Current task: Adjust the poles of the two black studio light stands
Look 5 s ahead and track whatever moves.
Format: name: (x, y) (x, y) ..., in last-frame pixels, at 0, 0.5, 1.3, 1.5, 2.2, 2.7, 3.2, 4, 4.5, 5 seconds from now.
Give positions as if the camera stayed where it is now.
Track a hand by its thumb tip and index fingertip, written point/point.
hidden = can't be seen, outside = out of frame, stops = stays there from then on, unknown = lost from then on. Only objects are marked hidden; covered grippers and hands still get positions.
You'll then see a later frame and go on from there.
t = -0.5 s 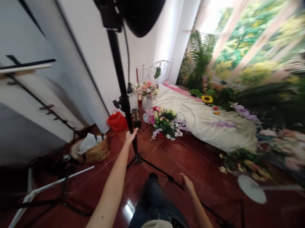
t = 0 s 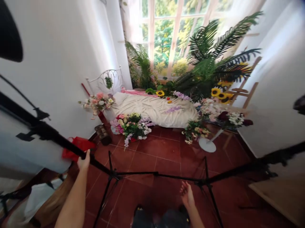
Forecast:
black light stand with dome reflector lamp: (45, 131) (109, 156) hidden hidden hidden hidden hidden hidden hidden hidden
black light stand with ZHEYU LED light: (267, 161) (267, 161) (264, 149) (266, 149) (266, 150) (266, 149) (266, 148) (272, 150) (277, 147) (296, 137)
right hand: (186, 183)/(183, 182) (262, 197)/(256, 193) outside (304, 174)/outside (303, 173)/outside (299, 177)/(299, 174) outside/(295, 181) (289, 155)/(288, 153) (299, 150)/(299, 150) outside

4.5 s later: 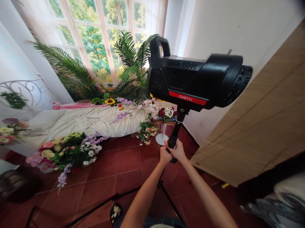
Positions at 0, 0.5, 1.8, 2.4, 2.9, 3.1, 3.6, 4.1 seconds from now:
black light stand with ZHEYU LED light: (174, 136) (178, 126) (177, 124) stops
right hand: (166, 143)/(169, 141) (168, 133)/(172, 131) (177, 169)/(174, 163) (179, 158)/(178, 157) (176, 159)/(175, 161) (179, 159)/(176, 162) (176, 161)/(177, 163) (176, 160)/(177, 164)

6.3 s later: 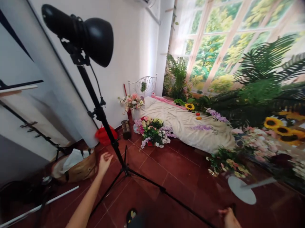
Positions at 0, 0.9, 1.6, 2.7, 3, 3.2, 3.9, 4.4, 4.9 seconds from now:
black light stand with dome reflector lamp: (100, 113) (105, 116) stops
left hand: (114, 155)/(110, 154) (113, 137)/(113, 140) stops

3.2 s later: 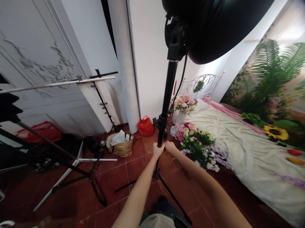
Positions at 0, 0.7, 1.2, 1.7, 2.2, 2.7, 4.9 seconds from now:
black light stand with dome reflector lamp: (163, 120) (163, 121) (163, 119) (163, 120) (163, 121) (163, 121) (161, 140)
right hand: (164, 147)/(163, 147) (165, 147)/(164, 147) (165, 150)/(163, 145) (167, 153)/(165, 147) (168, 150)/(166, 146) (156, 129)/(159, 123) (157, 148)/(158, 145)

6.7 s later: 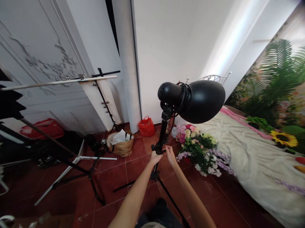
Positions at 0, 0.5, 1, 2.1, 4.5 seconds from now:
black light stand with dome reflector lamp: (161, 144) (161, 144) (161, 144) (160, 144) (166, 151)

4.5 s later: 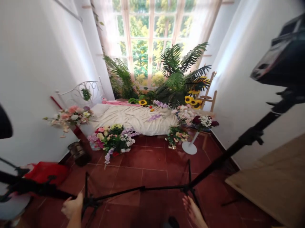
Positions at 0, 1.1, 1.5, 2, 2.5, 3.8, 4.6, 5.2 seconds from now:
black light stand with ZHEYU LED light: (250, 136) (245, 133) (247, 132) (247, 132) (246, 132) (250, 133) (244, 138) (238, 149)
left hand: (81, 192)/(74, 195) (242, 156)/(235, 157) (238, 156)/(235, 157) (236, 155)/(234, 158) (236, 155)/(234, 158) (239, 156)/(235, 158) (238, 160)/(233, 155) unknown
right hand: (187, 197)/(186, 197) (241, 164)/(243, 166) (242, 165)/(249, 171) (242, 166)/(249, 172) (240, 164)/(244, 171) (250, 134)/(252, 130) (241, 138)/(246, 137) (230, 150)/(233, 146)

